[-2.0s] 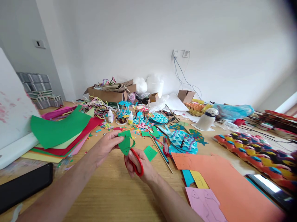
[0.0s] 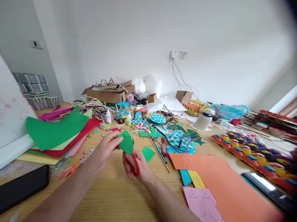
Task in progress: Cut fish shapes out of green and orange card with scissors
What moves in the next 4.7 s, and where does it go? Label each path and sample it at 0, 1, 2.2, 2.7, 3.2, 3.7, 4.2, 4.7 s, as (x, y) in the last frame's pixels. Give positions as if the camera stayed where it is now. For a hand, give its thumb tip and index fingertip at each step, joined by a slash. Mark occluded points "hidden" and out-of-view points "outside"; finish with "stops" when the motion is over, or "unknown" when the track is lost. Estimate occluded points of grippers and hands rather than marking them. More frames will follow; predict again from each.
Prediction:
red-handled scissors: (133, 162) (133, 162) (129, 159) (132, 150) (133, 149) (139, 144) (134, 149) (133, 151)
green card fish cutout: (126, 142) (123, 146) (116, 151) (120, 154) (121, 152) (122, 156) (120, 155) (118, 156)
left hand: (125, 138)/(128, 134) (124, 138)/(126, 136) (119, 142)/(119, 146) (122, 146)/(119, 152) (121, 143)/(123, 146) (127, 154)/(125, 156) (125, 151)/(125, 154) (124, 149)/(123, 151)
right hand: (126, 151)/(124, 161) (122, 151)/(123, 162) (123, 150)/(121, 164) (121, 155)/(127, 150) (122, 153)/(129, 149) (128, 147)/(134, 145) (123, 151)/(130, 148) (124, 149)/(129, 151)

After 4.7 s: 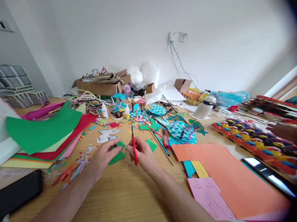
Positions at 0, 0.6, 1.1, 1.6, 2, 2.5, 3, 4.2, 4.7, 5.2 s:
red-handled scissors: (134, 148) (128, 157) (130, 156) (129, 156) (129, 157) (130, 157) (131, 155) (129, 159) stops
green card fish cutout: (118, 154) (112, 150) (113, 150) (113, 150) (113, 150) (109, 149) (112, 140) (107, 140) stops
left hand: (124, 146)/(123, 149) (120, 138)/(119, 141) (121, 139)/(120, 141) (120, 139)/(120, 141) (120, 139)/(120, 142) (118, 140)/(118, 142) (116, 138)/(115, 134) (119, 139)/(118, 144) stops
right hand: (124, 147)/(130, 148) (122, 154)/(127, 161) (122, 152)/(126, 160) (121, 153)/(127, 161) (120, 151)/(127, 160) (120, 153)/(126, 162) (122, 147)/(124, 159) (119, 150)/(122, 162) stops

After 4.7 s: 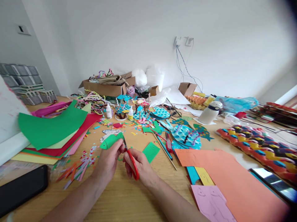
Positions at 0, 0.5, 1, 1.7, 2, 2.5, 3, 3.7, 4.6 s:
left hand: (124, 140)/(121, 145) (123, 139)/(121, 144) (122, 139)/(121, 145) (122, 140)/(121, 144) (122, 140)/(120, 144) (120, 140)/(119, 144) (120, 141)/(118, 145) (119, 140)/(118, 146) (118, 142)/(119, 136)

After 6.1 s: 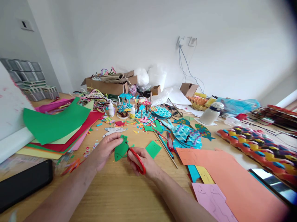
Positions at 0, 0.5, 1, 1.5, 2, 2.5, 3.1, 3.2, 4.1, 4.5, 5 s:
green card fish cutout: (121, 149) (120, 150) (120, 150) (121, 149) (120, 149) (119, 150) (118, 151) (118, 151) (114, 153) (110, 155) (106, 157)
left hand: (126, 139)/(124, 143) (126, 139)/(122, 145) (126, 139)/(122, 144) (126, 139)/(122, 144) (125, 138)/(122, 143) (126, 139)/(123, 144) (125, 140)/(121, 145) (125, 140)/(121, 145) (122, 142)/(119, 145) (122, 143)/(118, 148) (120, 146)/(114, 148)
right hand: (127, 151)/(130, 163) (127, 151)/(128, 163) (126, 151)/(129, 163) (127, 151)/(129, 163) (127, 151)/(129, 163) (125, 151)/(128, 162) (125, 152)/(128, 163) (125, 152)/(128, 163) (125, 154)/(129, 165) (124, 156)/(129, 166) (124, 158)/(129, 167)

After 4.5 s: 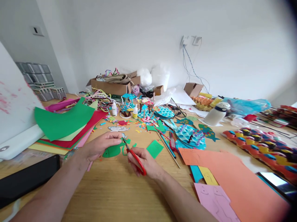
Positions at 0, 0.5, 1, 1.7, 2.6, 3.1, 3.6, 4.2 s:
red-handled scissors: (135, 158) (135, 159) (144, 147) (149, 141) (145, 144) (145, 144) (145, 143) (161, 136)
green card fish cutout: (112, 150) (109, 152) (111, 146) (105, 120) (78, 122) (77, 129) stops
curved green card offcut: (126, 149) (126, 149) (126, 149) (126, 149) (126, 149) (126, 149) (126, 149) (132, 150)
left hand: (124, 141)/(121, 145) (122, 143)/(117, 145) (122, 138)/(119, 139) (107, 118)/(107, 112) (82, 116)/(82, 115) (84, 120)/(84, 118) (85, 127)/(85, 125) (123, 153)/(126, 152)
right hand: (127, 153)/(131, 164) (126, 155)/(131, 164) (138, 139)/(138, 149) (144, 134)/(144, 142) (141, 137)/(142, 145) (140, 138)/(142, 145) (141, 137)/(143, 145) (160, 127)/(157, 134)

